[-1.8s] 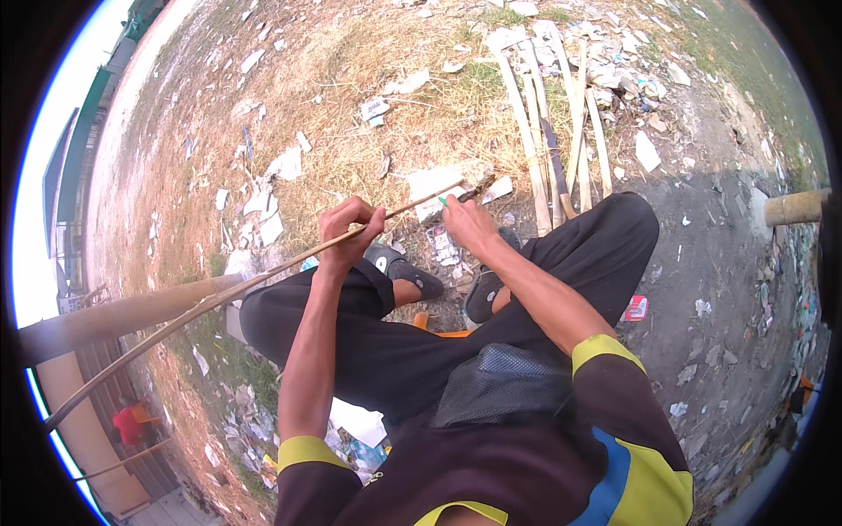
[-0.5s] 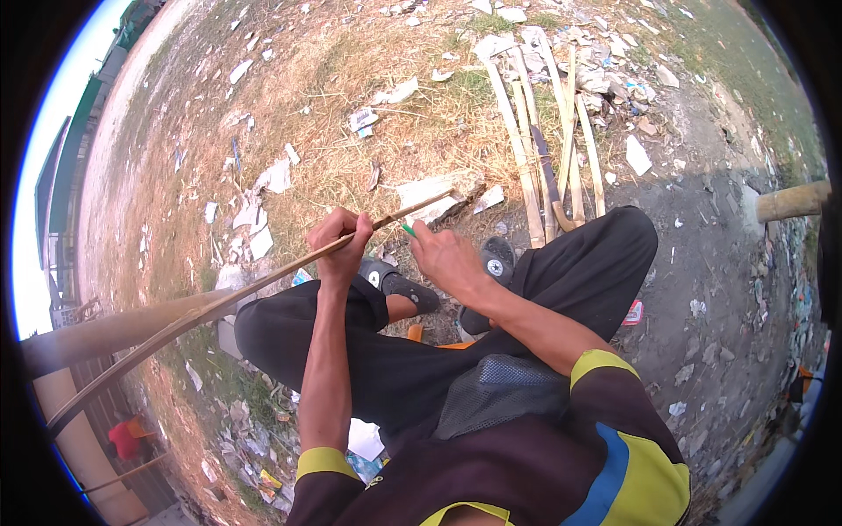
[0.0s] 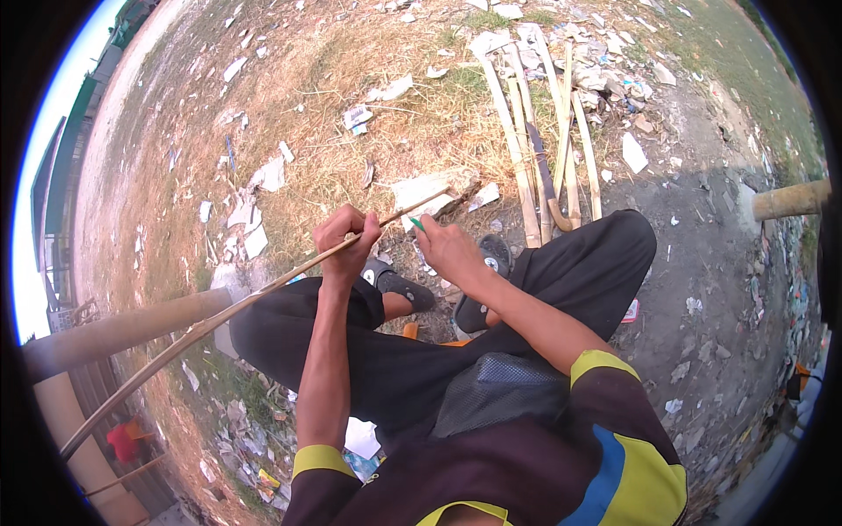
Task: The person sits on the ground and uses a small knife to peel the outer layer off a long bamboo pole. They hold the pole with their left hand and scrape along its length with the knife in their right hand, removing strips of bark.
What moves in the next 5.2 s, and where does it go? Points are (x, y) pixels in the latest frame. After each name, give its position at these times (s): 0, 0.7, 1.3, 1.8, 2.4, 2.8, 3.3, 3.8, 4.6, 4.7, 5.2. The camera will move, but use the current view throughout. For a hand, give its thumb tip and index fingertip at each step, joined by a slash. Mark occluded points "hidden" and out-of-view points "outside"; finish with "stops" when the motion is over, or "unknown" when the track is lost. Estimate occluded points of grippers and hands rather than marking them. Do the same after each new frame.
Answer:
long split bamboo strip: (309, 263) (294, 251) (296, 253) (292, 234) (295, 252) (289, 251) (295, 243) (297, 234) (295, 239) (291, 240) (287, 242)
small green-handled knife: (417, 224) (430, 215) (491, 203) (447, 192) (422, 206) (469, 205) (416, 203) (417, 200) (473, 214) (469, 201) (418, 202)
left hand: (369, 212)/(356, 231) (360, 203)/(350, 223) (360, 202)/(349, 223) (352, 197)/(343, 216) (362, 205)/(350, 223) (348, 204)/(342, 222) (339, 193)/(340, 218) (349, 189)/(344, 215) (342, 196)/(340, 218) (342, 194)/(337, 217) (339, 197)/(333, 219)
right hand: (417, 233)/(428, 231) (432, 222)/(441, 222) (486, 212)/(491, 212) (455, 203)/(463, 204) (425, 202)/(438, 229) (461, 193)/(469, 212) (414, 199)/(422, 226) (419, 199)/(433, 228) (460, 206)/(473, 219) (465, 200)/(475, 215) (420, 198)/(437, 221)

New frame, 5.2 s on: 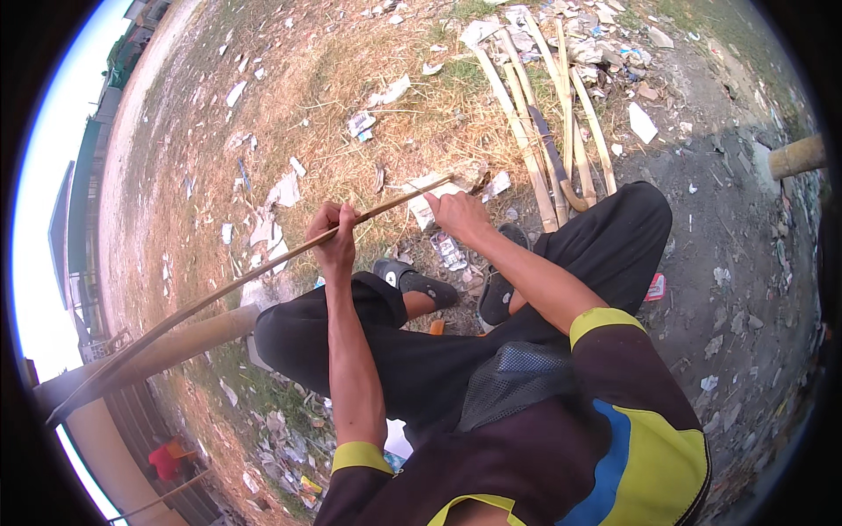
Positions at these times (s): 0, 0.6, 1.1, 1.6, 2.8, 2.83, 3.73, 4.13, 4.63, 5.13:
long split bamboo strip: (300, 250) (293, 231) (302, 238) (306, 233) (313, 239) (314, 233) (300, 234) (220, 205) (233, 188) (213, 159)
small green-handled knife: (428, 196) (436, 177) (477, 196) (449, 182) (434, 191) (434, 189) (409, 173) (433, 154) (431, 218) (434, 215)
left hand: (345, 201)/(342, 223) (342, 192)/(342, 211) (344, 193)/(344, 214) (343, 189)/(349, 206) (359, 190)/(355, 213) (360, 189)/(356, 211) (332, 187)/(340, 214) (236, 169)/(244, 193) (205, 180)/(227, 164) (220, 167)/(215, 162)
right hand: (428, 191)/(449, 212) (442, 172)/(458, 200) (465, 185)/(479, 207) (448, 181)/(461, 208) (431, 192)/(449, 219) (430, 191)/(449, 217) (412, 170)/(428, 205) (415, 178)/(426, 169) (424, 233)/(436, 224) (424, 230)/(422, 203)

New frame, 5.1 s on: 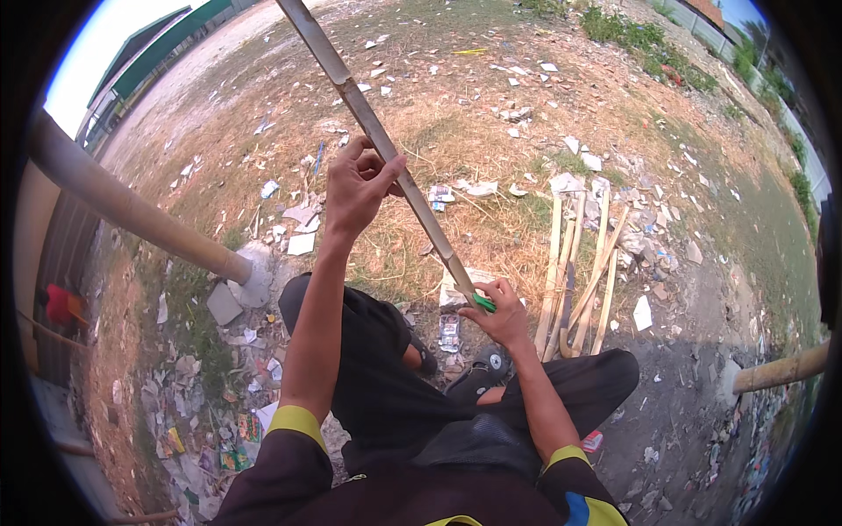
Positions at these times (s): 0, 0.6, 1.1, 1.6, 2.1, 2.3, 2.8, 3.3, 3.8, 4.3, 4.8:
long split bamboo strip: (382, 142) (353, 147) (365, 231) (404, 302) (432, 319) (447, 316) (446, 306) (440, 298) (423, 289) (481, 270) (462, 284)
small green-handled knife: (482, 301) (488, 307) (503, 273) (459, 305) (473, 309) (494, 303) (484, 298) (491, 282) (488, 266) (505, 273) (480, 300)
left hand: (404, 158)/(395, 149) (347, 134)/(341, 122) (384, 226)/(373, 206) (410, 301)/(402, 300) (444, 319)/(442, 318) (456, 316)/(454, 314) (458, 312)/(453, 313) (441, 300)/(437, 301) (425, 285)/(421, 282) (494, 271)/(493, 264) (464, 281)/(459, 272)
right hand: (468, 307)/(478, 288) (484, 311)/(489, 299) (497, 295)/(500, 282) (463, 325)/(469, 316) (480, 323)/(488, 322) (487, 322)/(495, 319) (490, 317)/(498, 315) (502, 298)/(506, 296) (494, 281)/(499, 279) (502, 284)/(504, 288) (490, 315)/(497, 316)

